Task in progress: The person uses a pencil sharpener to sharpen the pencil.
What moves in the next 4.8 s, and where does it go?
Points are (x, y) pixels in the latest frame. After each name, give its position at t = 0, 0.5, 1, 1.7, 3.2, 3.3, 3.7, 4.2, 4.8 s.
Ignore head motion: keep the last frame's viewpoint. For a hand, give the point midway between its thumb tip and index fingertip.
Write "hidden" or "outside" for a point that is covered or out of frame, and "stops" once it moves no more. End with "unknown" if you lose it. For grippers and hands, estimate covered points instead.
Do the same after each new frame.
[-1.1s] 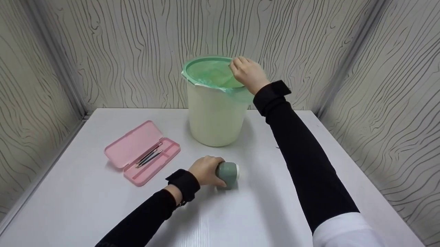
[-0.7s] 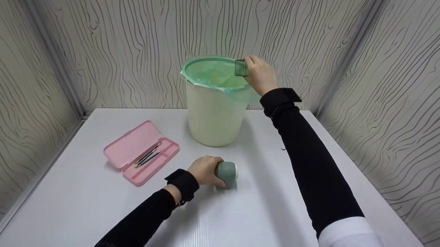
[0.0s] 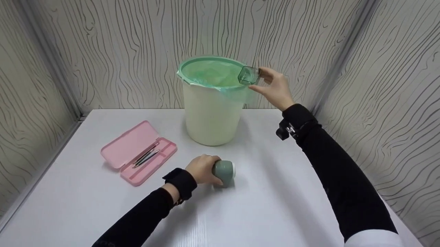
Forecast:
green pencil sharpener: (223, 172) (223, 171) (223, 172) (224, 172) (223, 172) (223, 172) (224, 172) (224, 172) (243, 158)
clear plastic shavings drawer: (250, 75) (253, 111) (249, 158) (240, 178) hidden hidden hidden hidden hidden
left hand: (227, 180) (227, 179) (227, 180) (227, 179) (227, 179) (227, 179) (227, 180) (227, 179) (212, 159)
right hand: (259, 85) (265, 119) (259, 165) (249, 185) (234, 186) (234, 186) (232, 185) (231, 185) (252, 170)

